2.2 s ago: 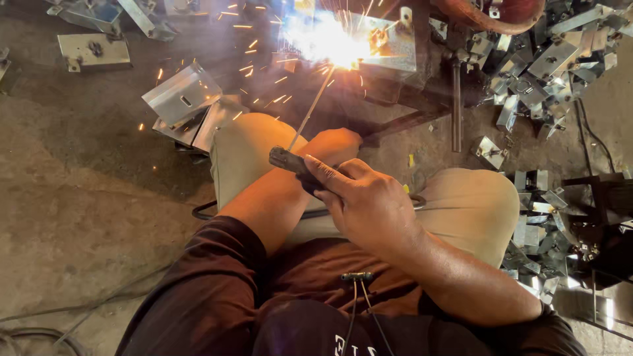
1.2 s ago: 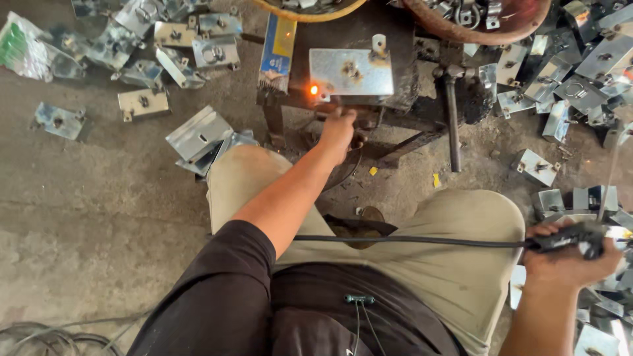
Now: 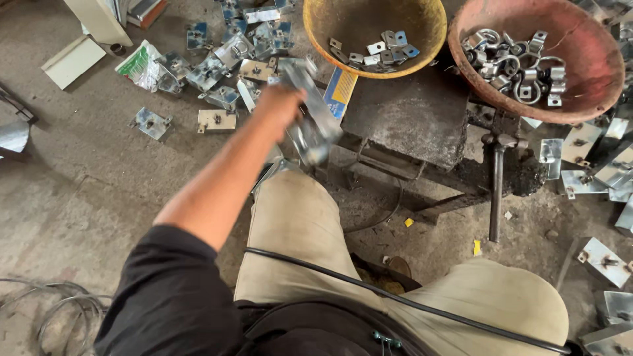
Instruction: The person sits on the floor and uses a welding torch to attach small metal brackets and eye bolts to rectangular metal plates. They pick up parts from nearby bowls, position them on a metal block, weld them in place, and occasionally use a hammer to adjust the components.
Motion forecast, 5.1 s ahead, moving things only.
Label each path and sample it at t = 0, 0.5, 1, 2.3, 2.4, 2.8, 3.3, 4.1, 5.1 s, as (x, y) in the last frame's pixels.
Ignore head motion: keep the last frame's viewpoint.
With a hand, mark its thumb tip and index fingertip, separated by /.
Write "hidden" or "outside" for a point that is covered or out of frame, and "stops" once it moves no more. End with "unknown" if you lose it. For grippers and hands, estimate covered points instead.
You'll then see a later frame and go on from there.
rectangular metal plate with welded tabs: (309, 111) (260, 93) stops
slotted rectangular metal plate: (258, 154) (258, 154) (245, 146) (405, 139) (410, 145) (410, 151) stops
shiny metal ring with clamp bracket: hidden hidden hidden hidden hidden hidden hidden (476, 150) (443, 170)
left hand: (303, 92)/(302, 98) (258, 125)/(252, 124) (270, 176)/(266, 170) (420, 147)/(402, 143) (429, 142)/(406, 136) (505, 93)/(500, 75) (497, 100)/(494, 78) (480, 137)/(479, 131) (448, 145)/(444, 151)

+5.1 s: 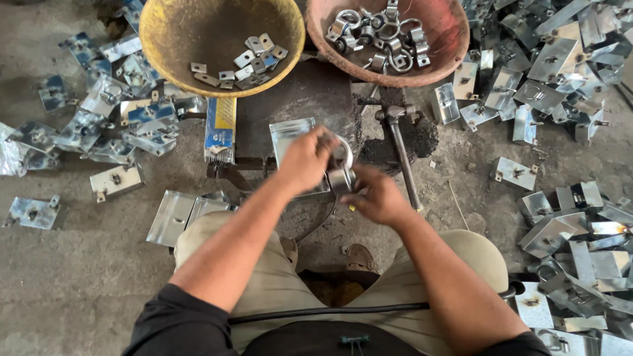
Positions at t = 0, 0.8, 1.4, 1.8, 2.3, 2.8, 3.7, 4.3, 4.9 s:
black welding electrode holder with rod: (514, 289) (514, 289) (514, 289) (514, 289) (514, 289) (514, 289) (514, 289) (514, 289) (558, 275)
slotted rectangular metal plate: (297, 154) (297, 154) (297, 154) (297, 154) (299, 164) (300, 165) (318, 130) (316, 138) (318, 126)
shiny metal ring with clamp bracket: (340, 167) (301, 150) (299, 149) (299, 145) (301, 151) (300, 151) (318, 125) (317, 131) (317, 125)
steel-handled hammer: (401, 148) (392, 142) (342, 171) (280, 208) (398, 335) (251, 295) (415, 163) (431, 178) (431, 178)
left hand: (332, 144)/(333, 149) (305, 131)/(303, 122) (303, 130)/(301, 121) (302, 130)/(301, 121) (299, 134)/(293, 125) (294, 131)/(293, 124) (314, 161)/(313, 151) (316, 129)/(314, 121) (315, 125)/(315, 120)
right hand: (347, 198)/(350, 178) (404, 177)/(412, 166) (470, 209)/(482, 193) (354, 237)/(362, 211) (398, 222)/(405, 204) (426, 232)/(419, 211) (419, 185)/(423, 165) (513, 239)/(532, 228) (561, 274)/(557, 265)

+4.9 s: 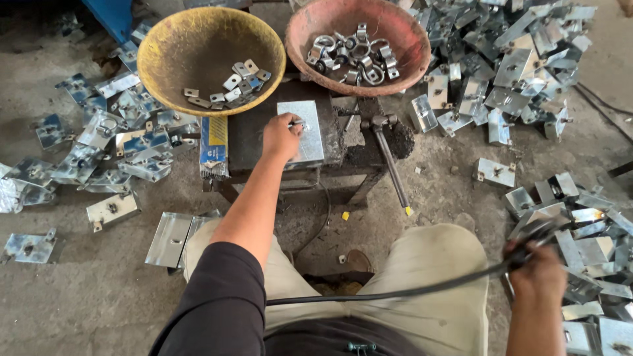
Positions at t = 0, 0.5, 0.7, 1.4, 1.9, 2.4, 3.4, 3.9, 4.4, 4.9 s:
black welding electrode holder with rod: (532, 243) (441, 196) (410, 188) (386, 186) (389, 186) (382, 187) (378, 188) (418, 188) (426, 200) (430, 202)
shiny metal ring with clamp bracket: (300, 126) (296, 123) (295, 121) (294, 118) (295, 118) hidden hidden (294, 117) (292, 119) (293, 144)
left hand: (298, 127)/(298, 122) (294, 122)/(293, 119) (290, 121)/(290, 117) (287, 119)/(290, 114) (286, 119)/(288, 110) (285, 118)/(287, 111) (286, 114)/(283, 106) (260, 118)/(255, 110) (324, 159)/(274, 137) (259, 167)/(304, 157)
right hand: (538, 245)/(534, 238) (432, 197)/(448, 188) (388, 202)/(414, 191) (362, 202)/(393, 184) (364, 203)/(390, 183) (358, 206)/(387, 180) (354, 208)/(380, 179) (433, 178)/(418, 178) (433, 180)/(414, 182) (434, 178)/(420, 179)

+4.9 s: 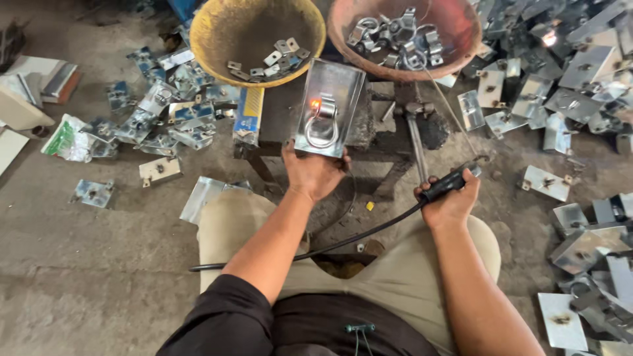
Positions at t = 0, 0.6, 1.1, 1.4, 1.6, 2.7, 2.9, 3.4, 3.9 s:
black welding electrode holder with rod: (447, 184) (449, 183) (428, 178) (417, 183) (411, 183) (415, 183) (414, 183) (425, 180) (434, 166)
slotted rectangular metal plate: (329, 108) (331, 101) (327, 120) (325, 121) (325, 120) (325, 119) (326, 117) (333, 116) (329, 121)
left hand: (290, 139)/(332, 134) (303, 131)/(318, 120) (292, 150)/(291, 107) (288, 150)/(289, 100) (288, 150)/(290, 101) (290, 147)/(284, 102) (292, 146)/(295, 101) (296, 144)/(296, 96) (349, 191)/(339, 179)
right hand: (466, 169)/(452, 170) (459, 172)/(446, 172) (406, 189)/(428, 174) (392, 198)/(420, 177) (388, 200)/(422, 175) (391, 199)/(416, 175) (391, 199)/(415, 176) (403, 195)/(421, 175) (422, 191)/(440, 161)

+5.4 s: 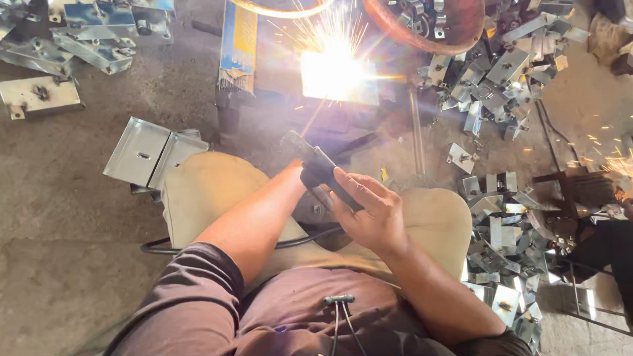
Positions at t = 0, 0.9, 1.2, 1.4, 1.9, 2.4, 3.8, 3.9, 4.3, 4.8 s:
left hand: (367, 155)/(356, 138) (370, 157)/(359, 140) (369, 157)/(358, 140) (371, 157)/(359, 140) (367, 157)/(355, 142) (368, 160)/(355, 145) (334, 166)/(319, 154) (334, 166)/(320, 153) stops

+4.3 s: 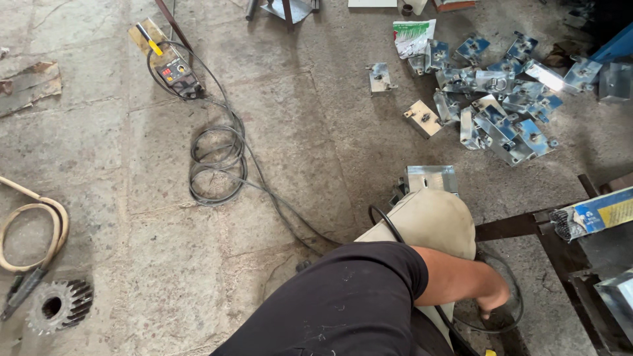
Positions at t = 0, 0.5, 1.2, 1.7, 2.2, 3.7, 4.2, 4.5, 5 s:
black welding electrode holder with rod: hidden hidden outside outside outside outside outside outside (580, 315)
small flat metal tab with hole: hidden hidden hidden hidden hidden hidden (591, 208) (546, 209) (545, 201)
left hand: (484, 320)/(485, 301) (487, 321)/(487, 304) (456, 298)/(457, 280) (542, 296)/(554, 280) outside (622, 182)/(631, 176) (607, 201)/(618, 203) (545, 201)/(545, 196) (541, 195)/(541, 191)

